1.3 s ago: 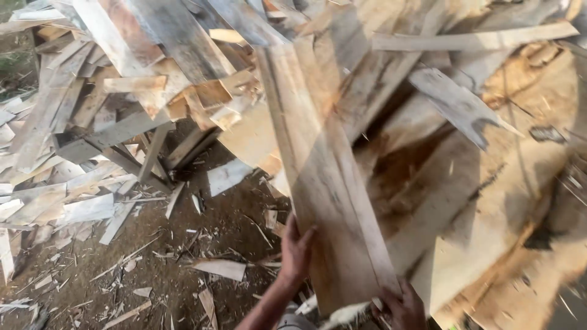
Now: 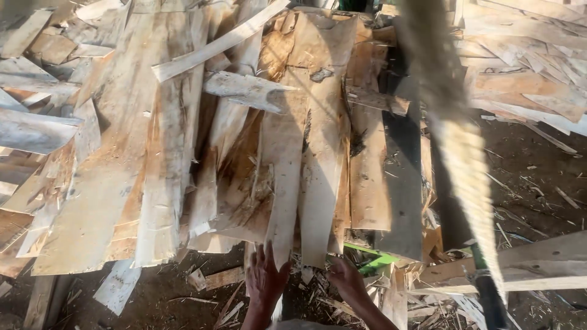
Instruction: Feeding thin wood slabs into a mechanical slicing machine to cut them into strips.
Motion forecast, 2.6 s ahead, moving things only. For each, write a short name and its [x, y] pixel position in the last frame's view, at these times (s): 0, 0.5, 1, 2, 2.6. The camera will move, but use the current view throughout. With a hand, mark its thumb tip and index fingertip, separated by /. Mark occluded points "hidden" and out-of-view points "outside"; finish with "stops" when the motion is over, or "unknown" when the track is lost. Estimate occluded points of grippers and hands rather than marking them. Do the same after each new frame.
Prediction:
narrow pale wood slab: [284, 174] [290, 168] [303, 158] [371, 188] [377, 183]
left hand: [291, 261]/[266, 239] [278, 253]/[278, 240] [310, 246]/[305, 229] [355, 211]/[355, 204] [345, 203]/[363, 203]
right hand: [327, 274]/[333, 261] [314, 249]/[318, 239] [311, 202]/[315, 193] [382, 276]/[388, 271] [390, 231]/[395, 227]

